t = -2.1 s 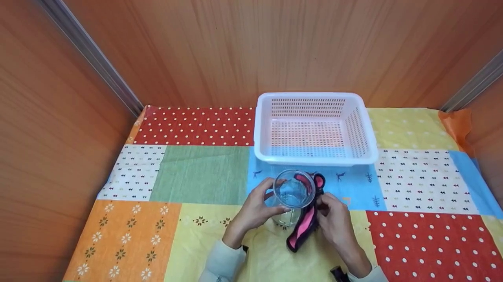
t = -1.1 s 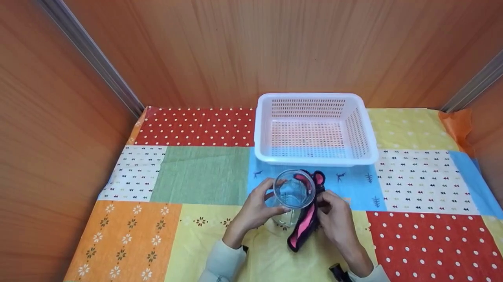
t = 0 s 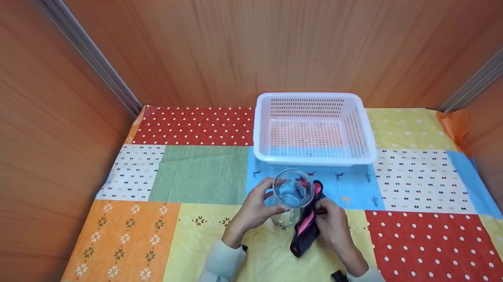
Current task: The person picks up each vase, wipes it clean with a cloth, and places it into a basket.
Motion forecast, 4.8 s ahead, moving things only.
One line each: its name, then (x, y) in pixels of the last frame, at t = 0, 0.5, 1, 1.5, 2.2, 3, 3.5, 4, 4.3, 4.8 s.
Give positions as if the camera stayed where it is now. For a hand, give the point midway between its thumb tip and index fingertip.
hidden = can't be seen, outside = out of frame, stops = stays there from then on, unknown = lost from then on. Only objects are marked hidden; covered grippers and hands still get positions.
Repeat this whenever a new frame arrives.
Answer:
right hand: (312, 214) (312, 212) (312, 215) (310, 207) (312, 214) (312, 213) (310, 215) (312, 199) (313, 190) (309, 195)

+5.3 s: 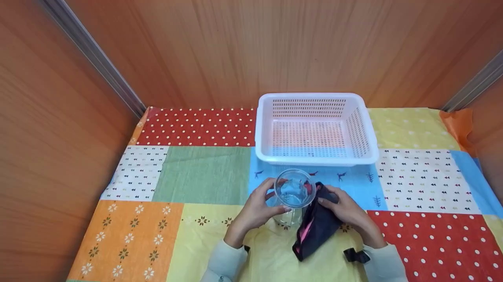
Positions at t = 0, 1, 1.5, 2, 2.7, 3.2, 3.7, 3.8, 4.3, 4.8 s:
black and pink cloth: (318, 222) (343, 261) (326, 251) (327, 246) (327, 262) stops
right hand: (312, 196) (331, 237) (323, 233) (333, 221) (313, 243) (323, 236) (324, 234) (323, 234) (335, 197) (344, 164)

